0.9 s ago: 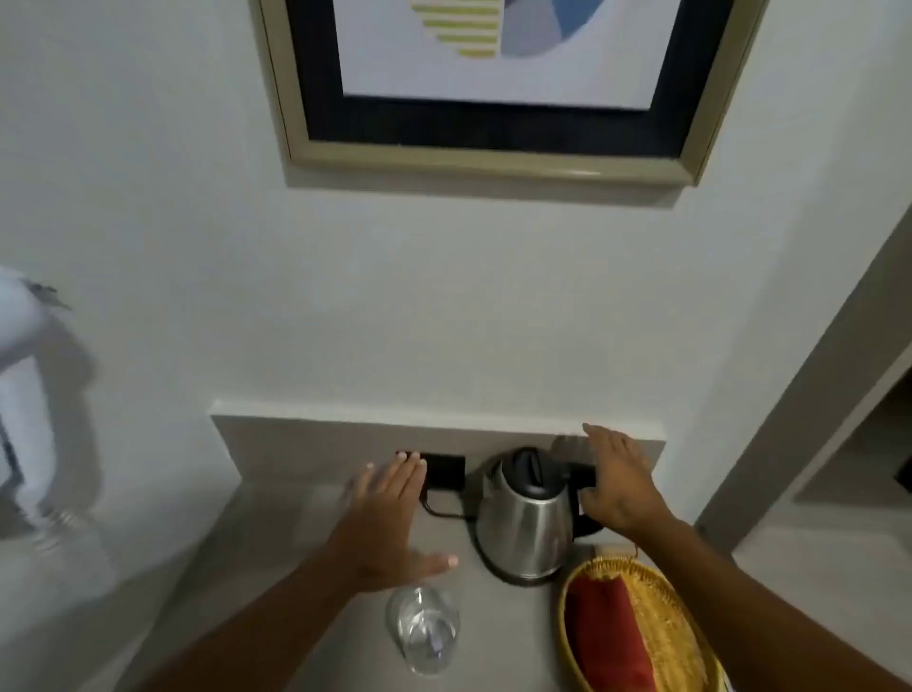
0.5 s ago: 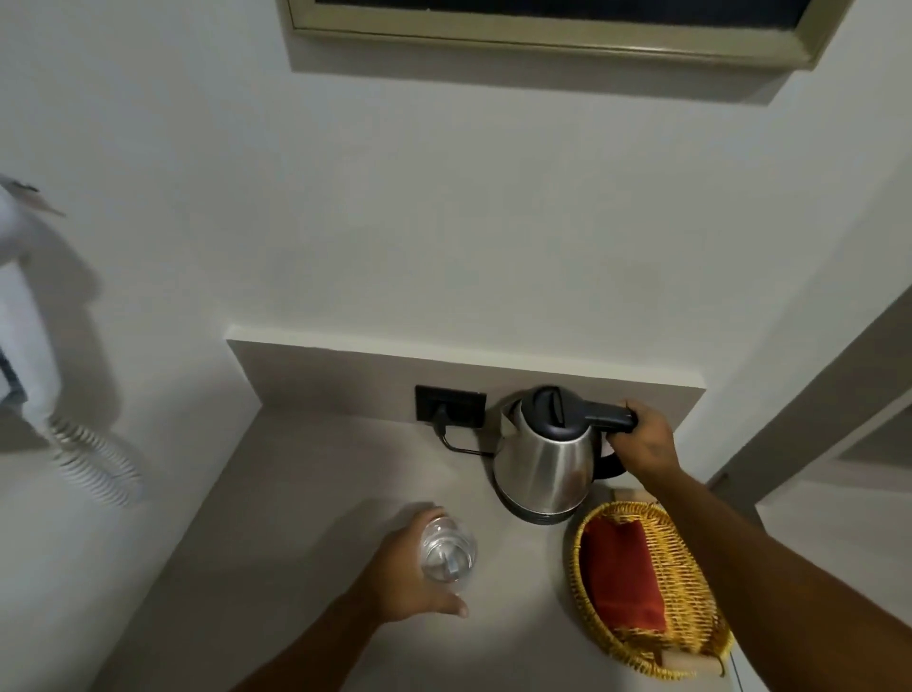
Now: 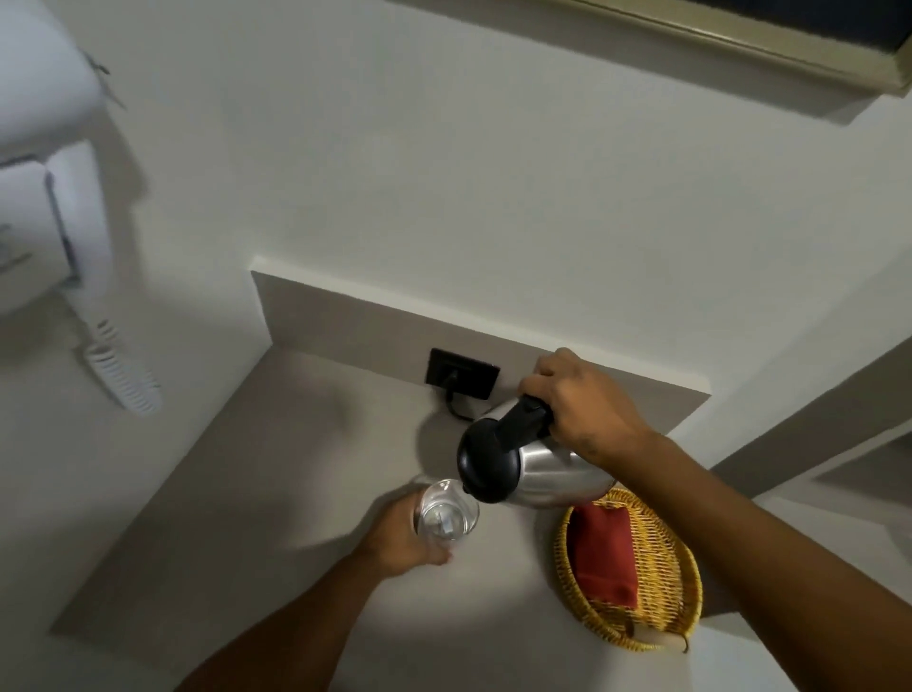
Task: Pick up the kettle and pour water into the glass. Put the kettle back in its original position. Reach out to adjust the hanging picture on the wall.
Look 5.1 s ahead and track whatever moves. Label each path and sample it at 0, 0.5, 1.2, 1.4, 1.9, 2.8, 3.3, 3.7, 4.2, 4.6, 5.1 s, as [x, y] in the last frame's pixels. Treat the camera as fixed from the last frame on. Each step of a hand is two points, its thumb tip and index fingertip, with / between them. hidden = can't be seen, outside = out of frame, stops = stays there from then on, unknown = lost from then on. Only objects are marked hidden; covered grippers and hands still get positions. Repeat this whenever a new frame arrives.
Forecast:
stainless steel electric kettle: [542, 457] [511, 445] [527, 441] [527, 440] [538, 459] [554, 430] stops
red rag: [603, 554] [603, 554] [603, 554] [603, 554] [603, 554] [603, 554] [603, 554] [603, 554] [603, 554] [603, 554] [594, 533]
left hand: [450, 566]/[444, 500] [448, 565]/[440, 507] [449, 565]/[441, 504] [449, 568]/[441, 504] [451, 571]/[446, 500] [446, 560]/[455, 496] [462, 538]/[443, 426] outside unknown
right hand: [541, 417]/[527, 404] [483, 419]/[466, 403] [495, 411]/[480, 396] [495, 407]/[482, 392] [543, 425]/[535, 415] [621, 423]/[622, 400] [625, 434]/[649, 367] outside unknown

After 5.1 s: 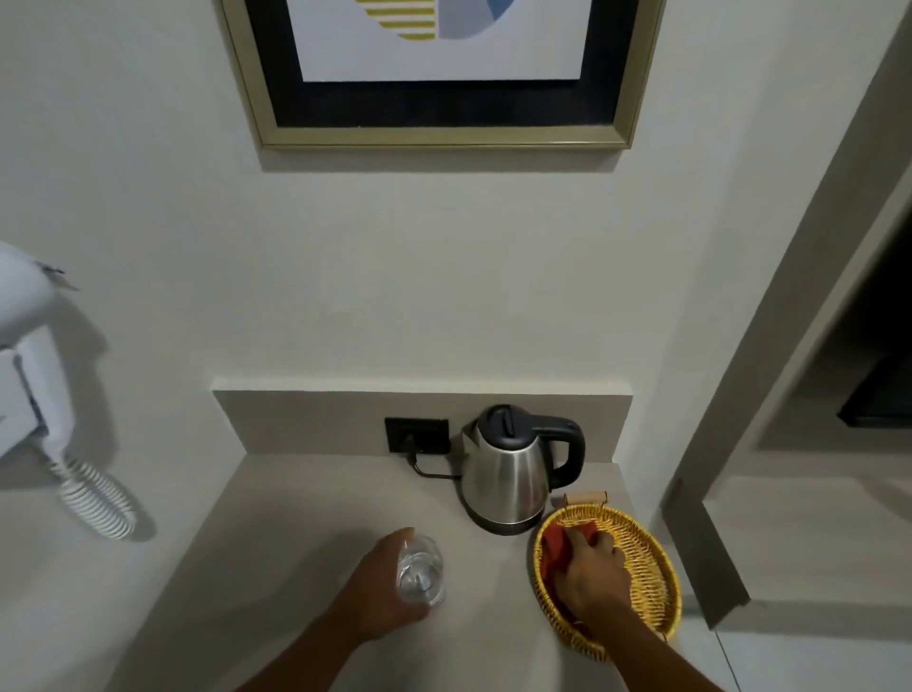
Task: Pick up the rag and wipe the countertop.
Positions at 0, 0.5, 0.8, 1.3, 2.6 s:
clear drinking glass: [419, 571] [396, 559] [336, 551] [310, 553] [407, 547]
red rag: [564, 554] [499, 560] [455, 556] [449, 547] [512, 544]
left hand: [431, 614]/[408, 533] [412, 590]/[396, 536] [357, 582]/[339, 525] [334, 579]/[317, 527] [421, 578]/[411, 521]
right hand: [548, 563]/[569, 528] [493, 562]/[506, 526] [425, 557]/[446, 526] [424, 553]/[435, 527] [494, 548]/[497, 530]

